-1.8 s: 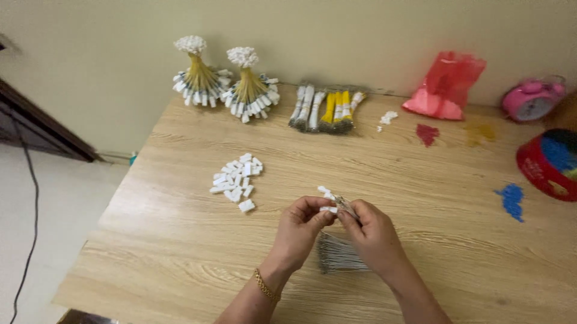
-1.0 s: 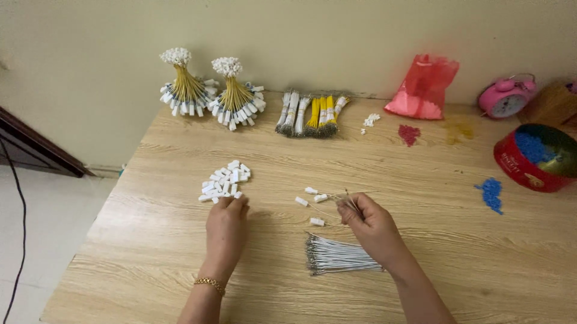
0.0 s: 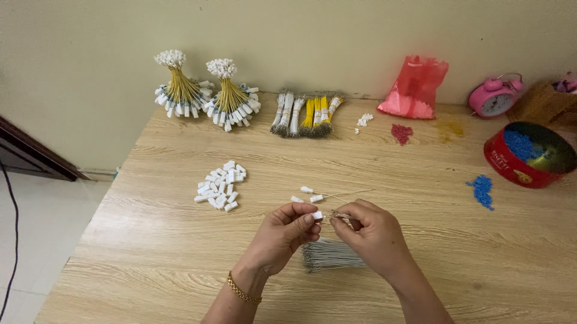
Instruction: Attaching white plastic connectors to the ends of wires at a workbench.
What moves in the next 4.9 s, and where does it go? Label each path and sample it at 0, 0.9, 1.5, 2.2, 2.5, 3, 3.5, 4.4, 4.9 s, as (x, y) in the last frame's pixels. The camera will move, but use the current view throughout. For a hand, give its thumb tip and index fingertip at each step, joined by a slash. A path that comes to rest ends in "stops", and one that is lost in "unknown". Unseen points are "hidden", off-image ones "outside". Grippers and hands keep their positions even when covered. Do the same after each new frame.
small bunch of grey wires: (343, 216) (338, 214) (334, 200) (346, 210) (347, 206) (341, 211) (330, 212) (343, 205) (347, 211)
white plastic connector: (231, 206) (231, 206) hidden hidden (321, 211) (315, 211) (310, 212) hidden hidden
left hand: (308, 215)/(315, 212) (309, 213)/(314, 209) (229, 207)/(228, 200) (315, 211)/(320, 210) (315, 211)/(321, 206) (311, 212)/(318, 205) (307, 213)/(313, 208) (289, 211)/(296, 199) (319, 208)/(325, 204)
right hand: (335, 222)/(337, 218) (328, 221)/(329, 215) (334, 206)/(331, 201) (334, 214)/(332, 217) (337, 211)/(334, 216) (327, 216)/(330, 220) (322, 216)/(324, 220) (331, 210)/(331, 210) (331, 212)/(329, 212)

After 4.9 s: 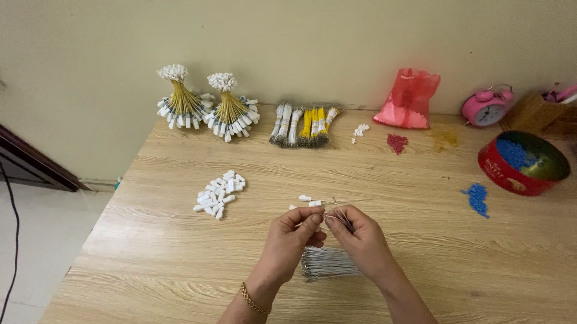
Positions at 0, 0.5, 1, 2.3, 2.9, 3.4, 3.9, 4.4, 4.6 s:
small bunch of grey wires: (344, 220) (344, 222) (340, 220) (330, 209) (349, 214) (345, 221) (344, 221) (340, 222) (338, 223)
left hand: (318, 216)/(323, 213) (303, 210)/(309, 199) (303, 211)/(307, 204) (238, 205)/(243, 189) (250, 206)/(253, 193) (315, 215)/(320, 219) (300, 212)/(308, 206) (302, 213)/(309, 213) (302, 214)/(307, 214)

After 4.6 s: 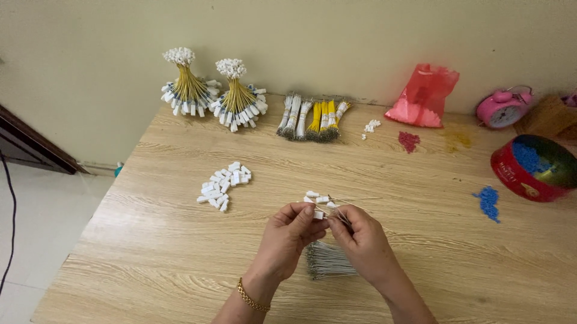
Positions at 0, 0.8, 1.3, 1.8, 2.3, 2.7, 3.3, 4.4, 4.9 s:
small bunch of grey wires: (344, 220) (341, 200) (349, 210) (349, 216) (345, 214) (337, 217) (343, 207) (353, 218) (350, 219)
white plastic connector: (225, 206) (269, 206) (298, 205) (320, 213) (323, 214) (320, 216) hidden hidden hidden
left hand: (308, 209)/(313, 209) (230, 208)/(221, 203) (289, 209)/(295, 203) (309, 211)/(320, 209) (310, 211)/(320, 210) (311, 213)/(319, 215) (226, 200)/(225, 190) (314, 212)/(322, 207) (313, 211)/(321, 210)
right hand: (331, 220)/(332, 221) (336, 204)/(333, 200) (338, 213)/(333, 209) (335, 222)/(334, 217) (336, 219)/(338, 215) (327, 221)/(330, 218) (338, 208)/(335, 200) (341, 217)/(338, 217) (336, 223)/(337, 216)

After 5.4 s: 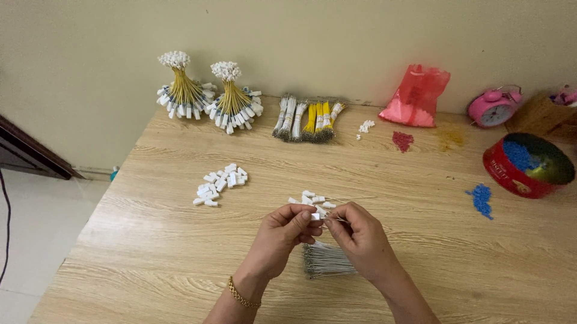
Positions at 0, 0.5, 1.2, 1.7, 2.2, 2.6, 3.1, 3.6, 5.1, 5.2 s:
small bunch of grey wires: (341, 221) (335, 216) (339, 214) (348, 216) (345, 222) (337, 218) (334, 223) (323, 221) (349, 218) (347, 219)
white plastic connector: (211, 203) (211, 203) (261, 202) (295, 201) (321, 213) (317, 212) (312, 212) (299, 212) hidden hidden
left hand: (305, 212)/(314, 213) (298, 215)/(298, 207) (209, 206)/(207, 197) (282, 210)/(284, 197) (311, 213)/(312, 201) (310, 215)/(311, 203) (307, 216)/(310, 206) (303, 214)/(306, 204) (308, 218)/(314, 216) (317, 221)/(321, 219)
right hand: (329, 222)/(332, 222) (324, 219)/(323, 218) (333, 212)/(335, 212) (341, 214)/(339, 213) (335, 225)/(336, 221) (329, 223)/(330, 215) (324, 223)/(327, 219) (315, 218)/(318, 215) (337, 223)/(337, 221) (335, 224)/(335, 225)

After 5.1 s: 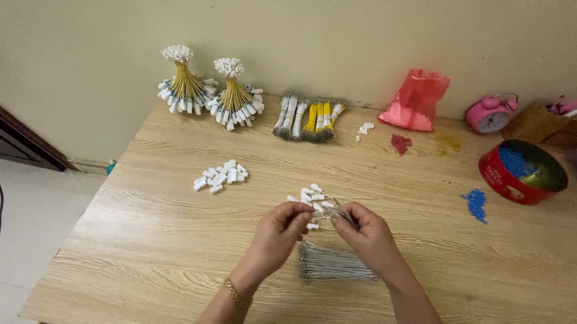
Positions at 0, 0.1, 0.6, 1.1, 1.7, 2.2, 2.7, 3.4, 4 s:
small bunch of grey wires: (347, 217) (345, 218) (345, 215) (338, 216) (337, 218) (329, 216) (335, 209) (350, 213) (344, 219)
left hand: (307, 216)/(313, 214) (316, 219)/(319, 217) (307, 213)/(312, 208) (307, 215)/(313, 209) (309, 218)/(315, 212) (311, 217)/(316, 212) (222, 192)/(216, 180) (298, 214)/(304, 207) (308, 217)/(314, 208)
right hand: (335, 221)/(335, 220) (333, 223)/(333, 224) (334, 220)/(334, 222) (329, 222)/(330, 218) (326, 222)/(327, 217) (322, 219)/(323, 218) (328, 211)/(324, 205) (338, 217)/(336, 213) (334, 226)/(333, 220)

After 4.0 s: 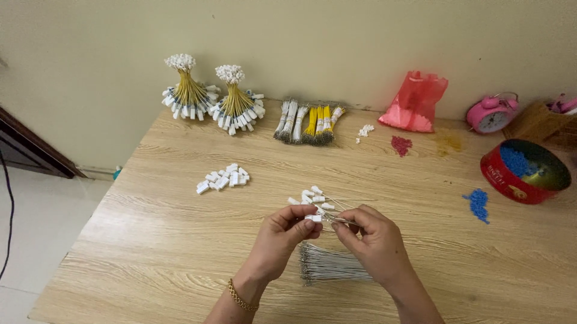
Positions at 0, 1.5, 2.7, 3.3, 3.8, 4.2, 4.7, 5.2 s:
small bunch of grey wires: (345, 221) (338, 212) (344, 222) (339, 228) (333, 221) (336, 210) (346, 201) (359, 209)
white plastic connector: hidden hidden (202, 186) (202, 186) (202, 186) (202, 186) (233, 196) (271, 208)
left hand: (310, 220)/(315, 211) (203, 195)/(200, 190) (300, 211)/(304, 206) (308, 218)/(309, 213) (307, 216)/(307, 211) (246, 186)/(240, 173) (207, 188)/(204, 187) (249, 202)/(249, 192)
right hand: (335, 228)/(334, 222) (334, 217)/(332, 218) (332, 227)/(332, 220) (327, 230)/(327, 218) (324, 226)/(325, 220) (330, 215)/(327, 215) (341, 209)/(337, 199) (345, 217)/(340, 212)

